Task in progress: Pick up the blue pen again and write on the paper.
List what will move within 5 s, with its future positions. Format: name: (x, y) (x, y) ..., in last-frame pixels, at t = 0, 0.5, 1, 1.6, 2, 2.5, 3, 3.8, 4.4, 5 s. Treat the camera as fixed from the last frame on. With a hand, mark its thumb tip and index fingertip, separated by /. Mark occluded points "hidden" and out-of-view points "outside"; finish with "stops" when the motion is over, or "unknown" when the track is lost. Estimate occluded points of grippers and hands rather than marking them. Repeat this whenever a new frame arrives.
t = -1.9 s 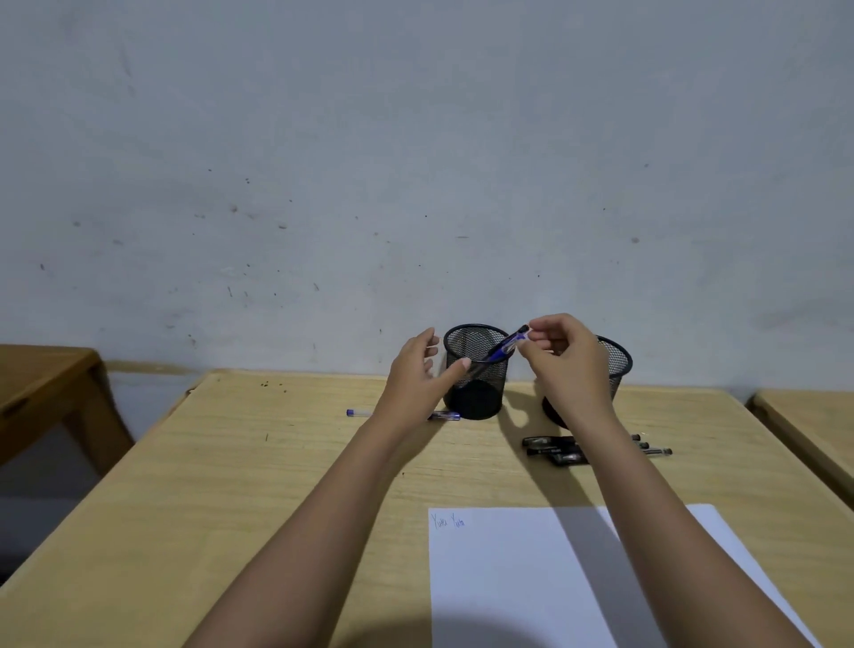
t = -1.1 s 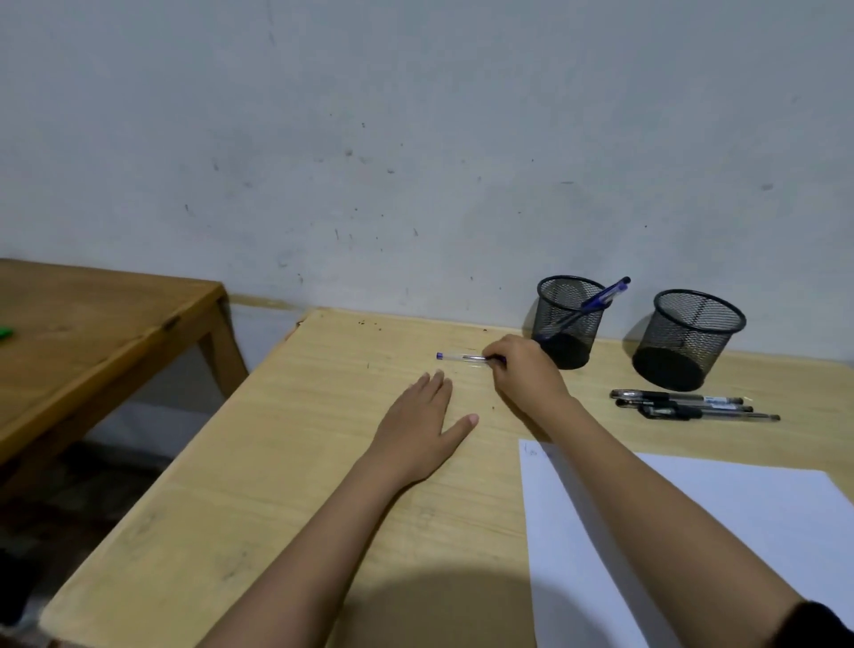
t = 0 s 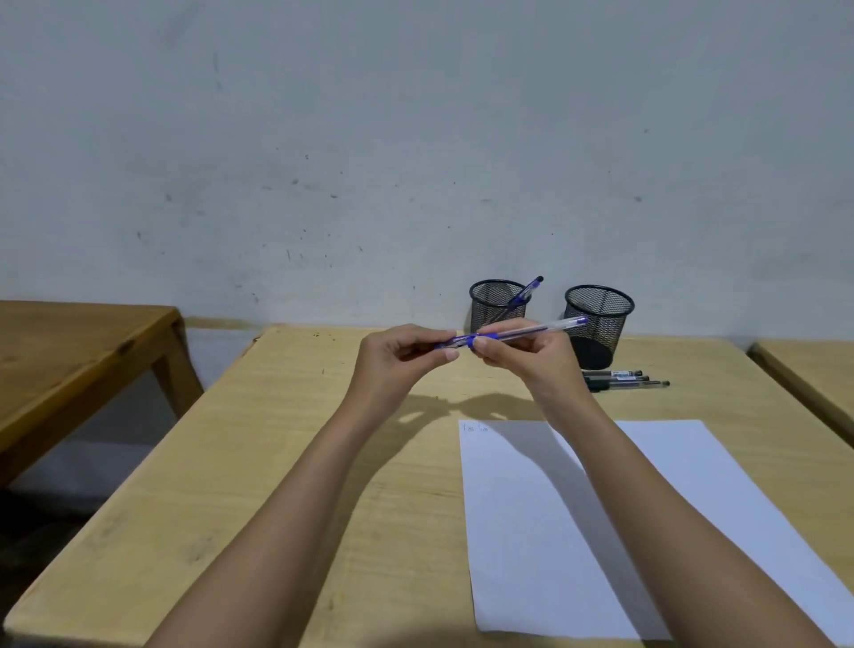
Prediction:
clear pen with blue grip: (514, 333) (520, 353) (529, 352) (514, 348) (581, 351) (563, 376) (546, 387) (550, 398) (544, 390) (547, 389)
clear and blue pen cap: (451, 343) (462, 357) (469, 359) (454, 357) (399, 361) (433, 391) (429, 382) stops
left hand: (455, 356)/(455, 338) (460, 365)/(461, 348) (467, 369)/(470, 355) (465, 365)/(468, 353) (409, 369)/(410, 358) (442, 394)/(440, 386) (465, 415)/(460, 390) (483, 459)/(470, 408) stops
right hand: (475, 343)/(478, 335) (483, 357)/(481, 352) (490, 362)/(491, 351) (479, 360)/(479, 352) (541, 352)/(546, 348) (506, 378)/(516, 373) (491, 387)/(516, 386) (499, 412)/(527, 403) (499, 410)/(512, 411) (502, 410)/(526, 403)

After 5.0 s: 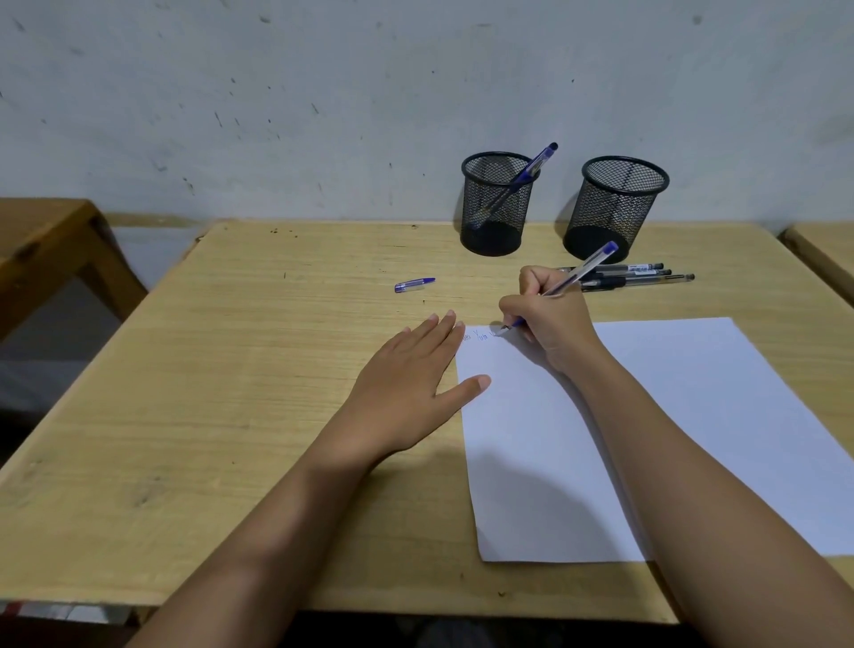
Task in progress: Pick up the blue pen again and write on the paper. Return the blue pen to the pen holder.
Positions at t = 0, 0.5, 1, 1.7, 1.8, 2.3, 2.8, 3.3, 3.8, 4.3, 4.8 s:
clear pen with blue grip: (559, 287) (557, 287) (567, 287) (572, 287) (573, 288) (577, 257) (580, 260) (574, 267) (563, 249) (509, 248) (505, 229)
clear and blue pen cap: (414, 285) (414, 285) (414, 285) (414, 285) (414, 285) (414, 285) (435, 294) (473, 267) (484, 247) (430, 248) (492, 148)
left hand: (483, 373)/(464, 313) (482, 373)/(463, 313) (482, 373)/(463, 312) (483, 373)/(464, 311) (483, 372)/(464, 312) (452, 302)/(445, 288) (425, 295)/(432, 290) (467, 282)/(472, 264) (477, 259)/(484, 238) (422, 259)/(430, 239) (487, 148)/(494, 129)
right hand: (502, 315)/(533, 305) (503, 317)/(538, 305) (508, 314)/(542, 306) (512, 309)/(548, 303) (505, 294)/(540, 295) (523, 262)/(527, 247) (524, 274)/(525, 253) (518, 276)/(519, 258) (511, 257)/(511, 237) (533, 246)/(530, 239) (501, 266)/(505, 248)

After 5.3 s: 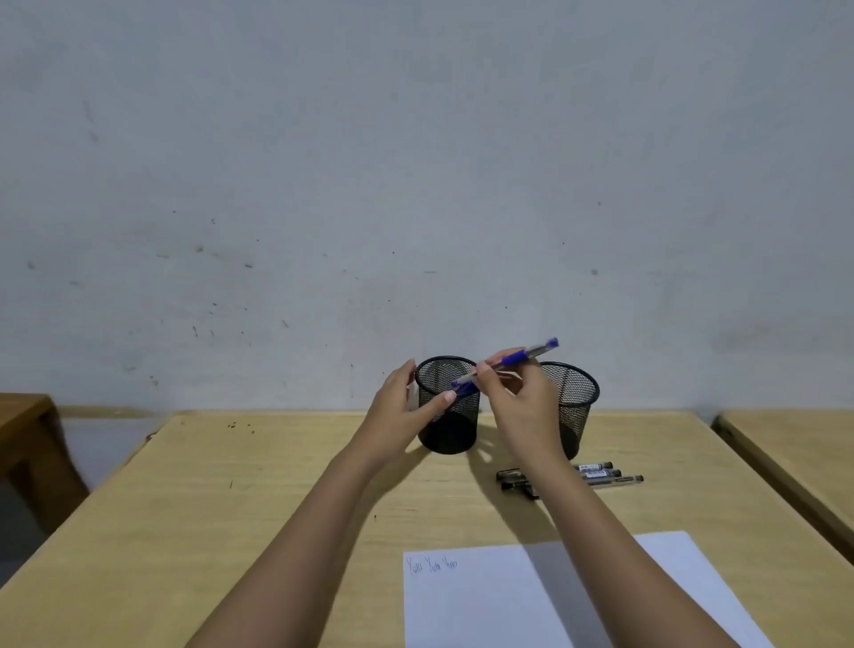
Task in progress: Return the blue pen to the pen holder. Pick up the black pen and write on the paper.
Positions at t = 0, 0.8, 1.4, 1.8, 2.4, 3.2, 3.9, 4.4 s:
clear pen with blue grip: (502, 363) (463, 392) stops
clear and blue pen cap: (542, 349) (508, 361) (487, 369) stops
clear pen with black grip: (588, 485) (588, 485) (584, 489) (584, 487) (492, 513) (456, 495) (623, 489) (538, 511)
clear and black pen cap: hidden hidden (542, 498) (542, 499) (433, 526) (380, 519) (252, 496) (386, 537)
left hand: (460, 390)/(439, 375) (455, 398)/(445, 374) (421, 506)/(389, 467) (408, 516)/(384, 467) (438, 519)/(440, 500) (373, 517)/(374, 504) (261, 494)/(264, 483) (389, 533)/(389, 515)
right hand: (481, 365)/(481, 364) (463, 383)/(465, 369) (561, 495)/(551, 475) (553, 493)/(546, 483) (457, 507)/(450, 498) (484, 501)/(486, 493) (595, 485)/(587, 476) (483, 503)/(484, 497)

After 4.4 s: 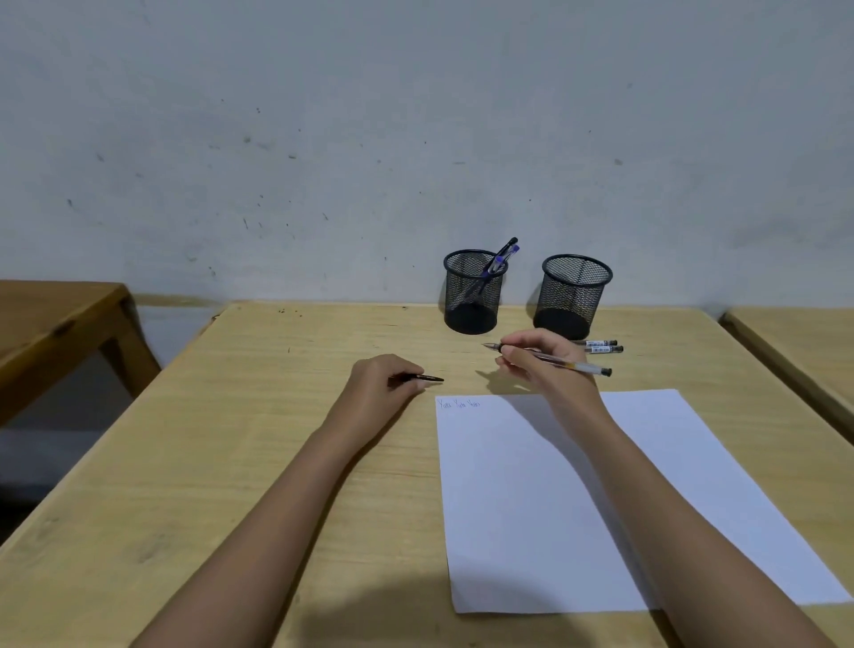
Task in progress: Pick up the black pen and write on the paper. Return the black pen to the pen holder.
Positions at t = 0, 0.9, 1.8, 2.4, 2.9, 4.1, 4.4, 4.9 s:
clear pen with black grip: (548, 358) (533, 373) (532, 367) (533, 366) (534, 366) (526, 355) (527, 353) (531, 350)
clear and black pen cap: (422, 377) (430, 387) (430, 387) (430, 387) (430, 387) (446, 370) (455, 366) (471, 362)
left hand: (424, 380)/(423, 369) (460, 438)/(450, 388) (461, 441)/(442, 382) (461, 440)/(442, 383) (461, 440)/(442, 383) (437, 372)/(440, 365) (445, 365)/(450, 358) (463, 364)/(466, 355)
right hand: (503, 351)/(504, 345) (489, 387)/(516, 384) (492, 392)/(511, 388) (491, 390)/(512, 390) (493, 392)/(515, 389) (484, 355)/(484, 355) (489, 352)/(488, 350) (486, 354)/(485, 348)

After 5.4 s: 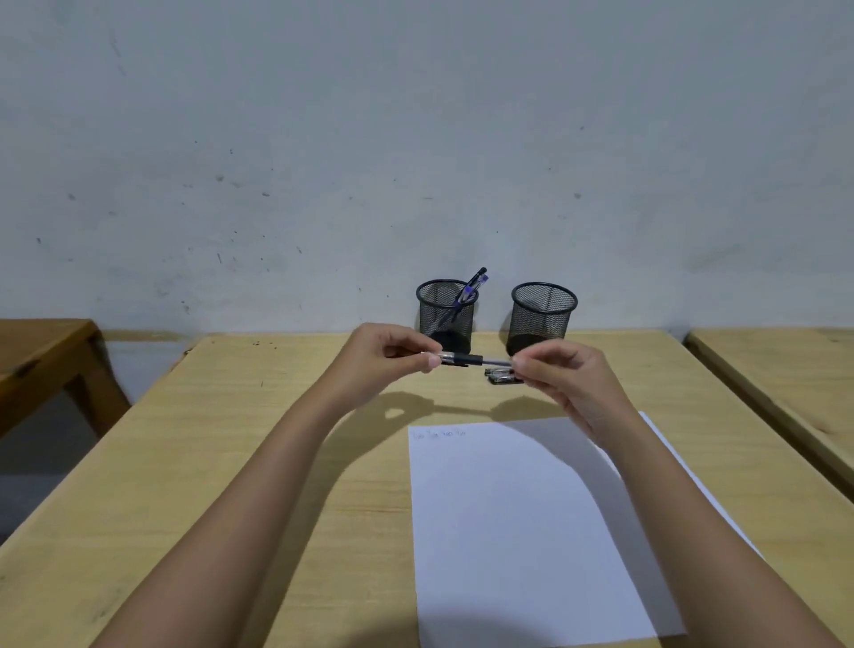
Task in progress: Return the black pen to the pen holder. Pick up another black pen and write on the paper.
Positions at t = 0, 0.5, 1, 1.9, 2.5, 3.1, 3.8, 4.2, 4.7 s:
clear pen with black grip: (492, 362) (628, 293) (587, 285) (539, 323) stops
clear and black pen cap: (447, 358) (673, 247) (623, 255) (546, 306) stops
clear pen with black grip and label: (510, 379) (510, 379) (510, 379) (539, 370) (530, 371) (504, 369) (566, 386) (508, 404) (516, 397)
clear and black pen cap: (502, 379) (502, 379) (502, 379) (501, 380) (483, 374) (442, 372) (357, 385) (389, 411) (392, 404)
left hand: (439, 357)/(444, 349) (539, 306)/(508, 289) (561, 319)/(526, 292) (542, 323)/(531, 301) (492, 380)/(492, 362) (460, 383)/(461, 361) (359, 392)/(364, 385) (397, 416)/(395, 408) (430, 457)/(422, 423)
right hand: (515, 369)/(519, 361) (600, 310)/(613, 307) (572, 283)/(571, 284) (545, 374)/(538, 361) (524, 375)/(515, 371) (524, 368)/(525, 358) (524, 378)/(538, 377) (472, 403)/(472, 402) (470, 414)/(496, 410)

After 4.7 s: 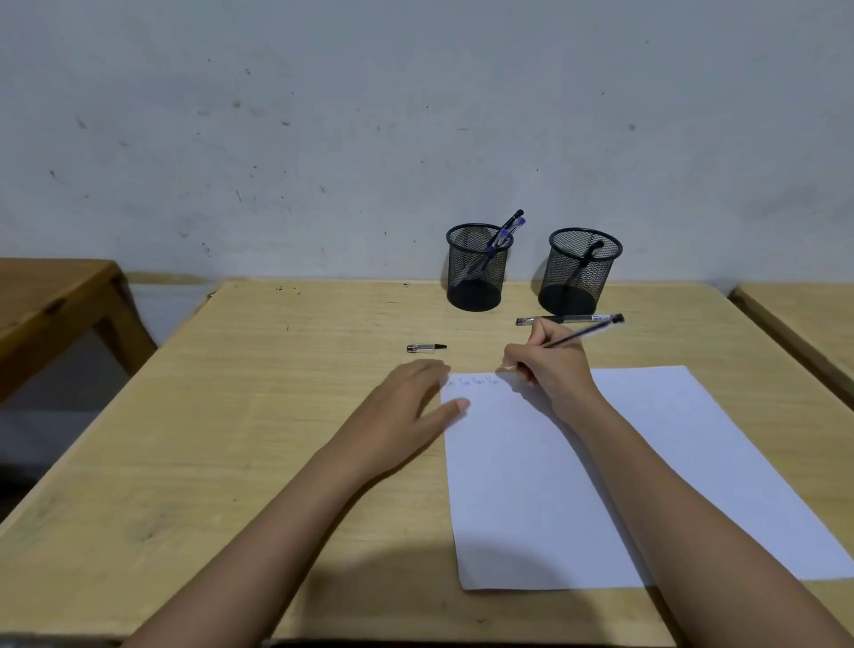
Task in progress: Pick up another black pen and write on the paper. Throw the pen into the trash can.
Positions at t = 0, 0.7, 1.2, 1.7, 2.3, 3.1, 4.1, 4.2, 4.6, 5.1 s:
clear pen with black grip and label: (562, 341) (550, 338) (552, 339) (552, 339) (568, 344) (565, 327) (590, 290) (616, 301) outside outside
clear and black pen cap: (426, 347) (426, 347) (426, 347) (426, 347) (426, 347) (454, 330) (529, 276) (555, 278) outside outside
left hand: (468, 399)/(457, 366) (477, 423)/(458, 364) (478, 423)/(459, 364) (478, 423)/(457, 364) (473, 416)/(458, 365) (457, 340)/(458, 328) (528, 286)/(533, 263) (566, 289)/(573, 268) (841, 371)/(852, 344) outside
right hand: (507, 360)/(536, 355) (505, 365)/(533, 358) (507, 365)/(536, 359) (511, 365)/(533, 360) (503, 346)/(530, 344) (515, 324)/(519, 322) (594, 295)/(601, 284) (619, 313)/(622, 300) outside outside

